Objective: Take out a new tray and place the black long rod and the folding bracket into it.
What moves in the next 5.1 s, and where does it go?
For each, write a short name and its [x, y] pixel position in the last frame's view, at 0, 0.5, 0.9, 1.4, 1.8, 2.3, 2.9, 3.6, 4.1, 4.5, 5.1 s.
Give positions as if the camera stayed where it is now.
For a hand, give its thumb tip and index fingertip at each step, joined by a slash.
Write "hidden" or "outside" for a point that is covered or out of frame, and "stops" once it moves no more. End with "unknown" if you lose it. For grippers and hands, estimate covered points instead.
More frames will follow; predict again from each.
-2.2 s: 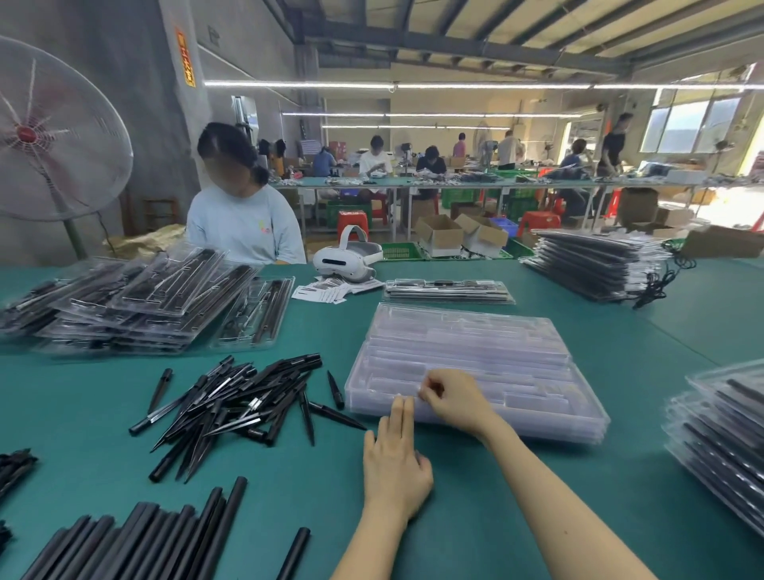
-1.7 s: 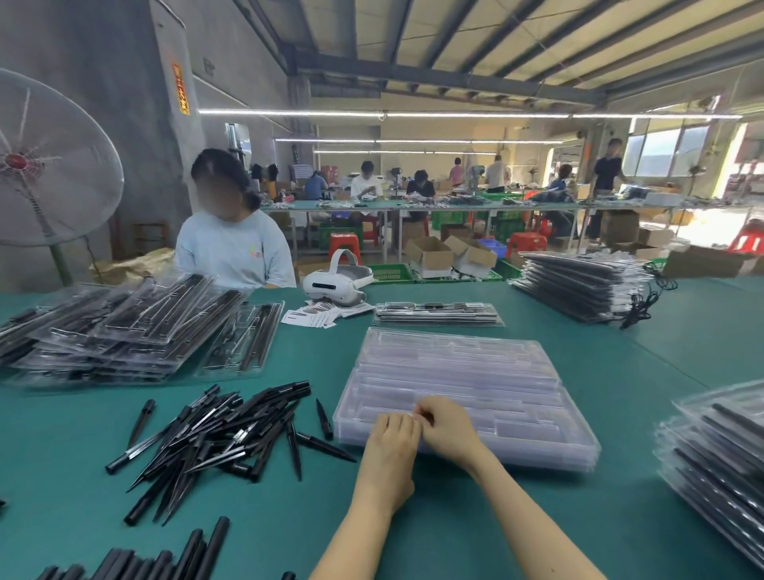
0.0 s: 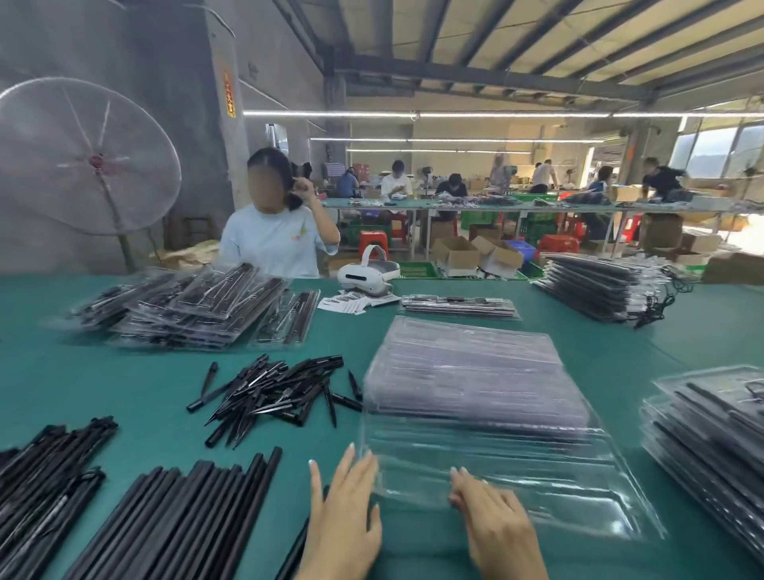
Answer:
clear plastic tray: [492, 433] [477, 568] [456, 546] stops
long black rod: [294, 554] [294, 554] [294, 554] [294, 554] outside [301, 541] [452, 514] [450, 521] [447, 523] stops
left hand: [393, 513]/[379, 447] [249, 523]/[253, 468] [255, 542]/[275, 488] [250, 548]/[258, 519] [255, 541]/[270, 493] [285, 424]/[276, 402] [368, 507]/[346, 504] [348, 500]/[350, 494] [347, 496]/[341, 505] [338, 491]/[333, 501] [335, 471]/[327, 486]
right hand: [458, 475]/[460, 484] outside outside outside outside outside [547, 554]/[536, 540] [548, 546]/[539, 540] [554, 548]/[532, 542] [553, 546]/[565, 557] [540, 525]/[568, 557]

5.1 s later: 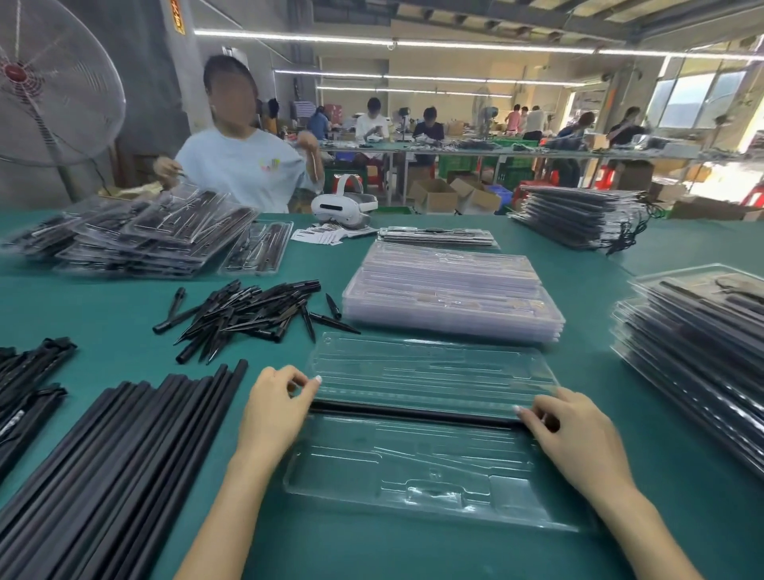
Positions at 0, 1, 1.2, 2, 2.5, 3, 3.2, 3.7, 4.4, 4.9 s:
short black pointed stake: hidden hidden hidden [213, 342] [359, 334] [484, 456] [481, 454] [489, 459] [474, 458] [474, 457]
left hand: [316, 373]/[309, 388] [229, 358]/[215, 344] [229, 357]/[217, 351] [229, 360]/[215, 354] [354, 350]/[367, 341] [465, 439]/[484, 434] [469, 442]/[484, 436] [458, 530]/[486, 492] [459, 460]/[480, 436] [166, 357]/[176, 339]
right hand: [517, 410]/[542, 433] [523, 404]/[546, 429] [523, 401]/[545, 425] [524, 401]/[536, 420] [530, 396]/[541, 421] [536, 394]/[535, 409] [533, 395]/[532, 407] [532, 401]/[533, 412] [484, 416]/[486, 430] [465, 478]/[455, 461]

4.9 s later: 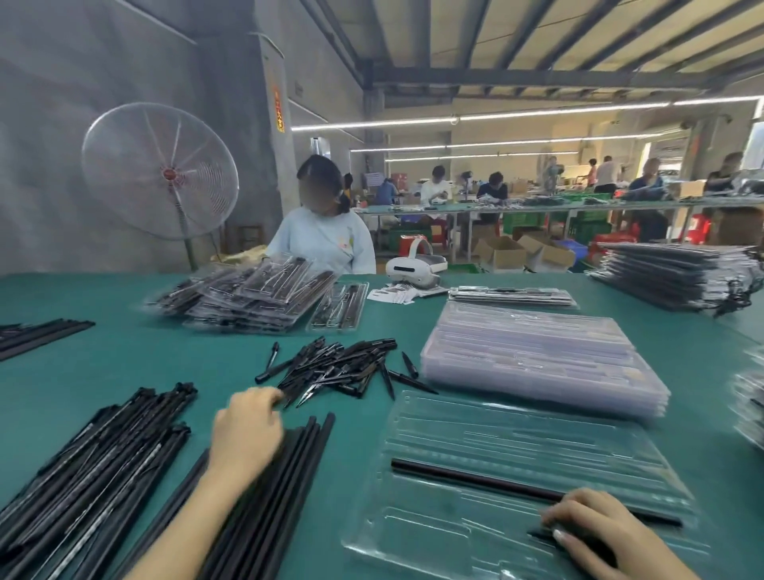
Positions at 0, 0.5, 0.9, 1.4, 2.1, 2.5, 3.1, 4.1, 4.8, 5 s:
black folding bracket with cable: [125, 502] [127, 500] [98, 511] outside outside outside hidden [478, 382] [638, 421] [655, 413]
left hand: [274, 405]/[281, 389] [183, 451]/[173, 437] [164, 449]/[159, 441] [254, 386]/[247, 426] [95, 541]/[93, 480] outside/[49, 516] outside/[36, 522] [419, 450]/[409, 405] unknown
right hand: [565, 567]/[551, 543] [562, 568]/[547, 545] [574, 534]/[553, 519] [405, 515]/[382, 482] [126, 559]/[107, 566] outside [3, 552]/outside [485, 389]/[494, 392] [599, 361]/[563, 372] [599, 395]/[592, 386]

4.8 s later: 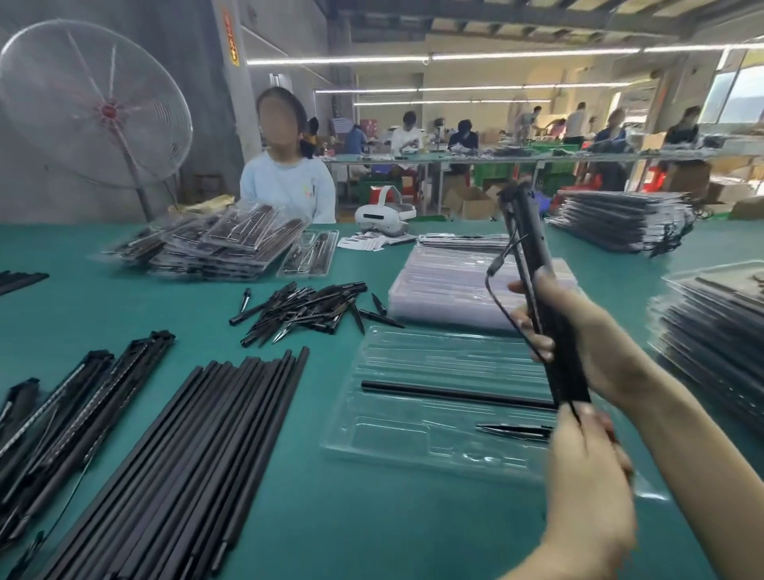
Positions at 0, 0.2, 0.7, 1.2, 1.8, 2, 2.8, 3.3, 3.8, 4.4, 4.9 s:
black folding bracket with cable: [552, 311] [569, 313] [549, 400] [497, 406] [474, 397] [479, 393] [474, 394] [475, 391] [477, 398] [471, 409] [467, 410]
right hand: [533, 275]/[506, 290] [533, 306]/[528, 299] [510, 345]/[475, 366] [473, 387]/[468, 353] [488, 401]/[474, 393] [499, 390]/[478, 386] [484, 397]/[467, 375] [484, 397]/[481, 370] [478, 426]/[472, 392] [479, 412]/[468, 405] [483, 415]/[472, 412]

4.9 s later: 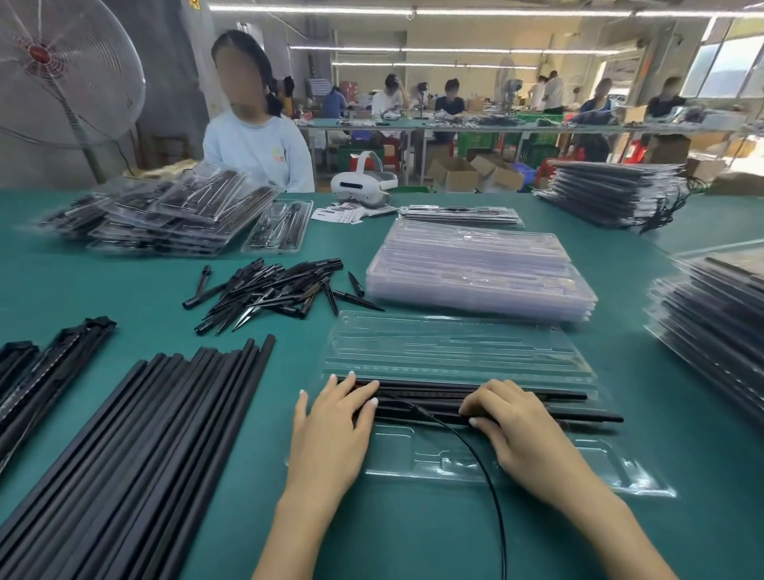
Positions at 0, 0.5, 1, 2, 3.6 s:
left hand: [370, 390]/[377, 366] [373, 391]/[379, 370] [370, 389]/[379, 376] [411, 390]/[413, 350] [415, 399]/[415, 366]
right hand: [472, 416]/[459, 412] [473, 429]/[454, 430] [528, 410]/[508, 409] [504, 406]/[478, 378] [654, 425]/[593, 394]

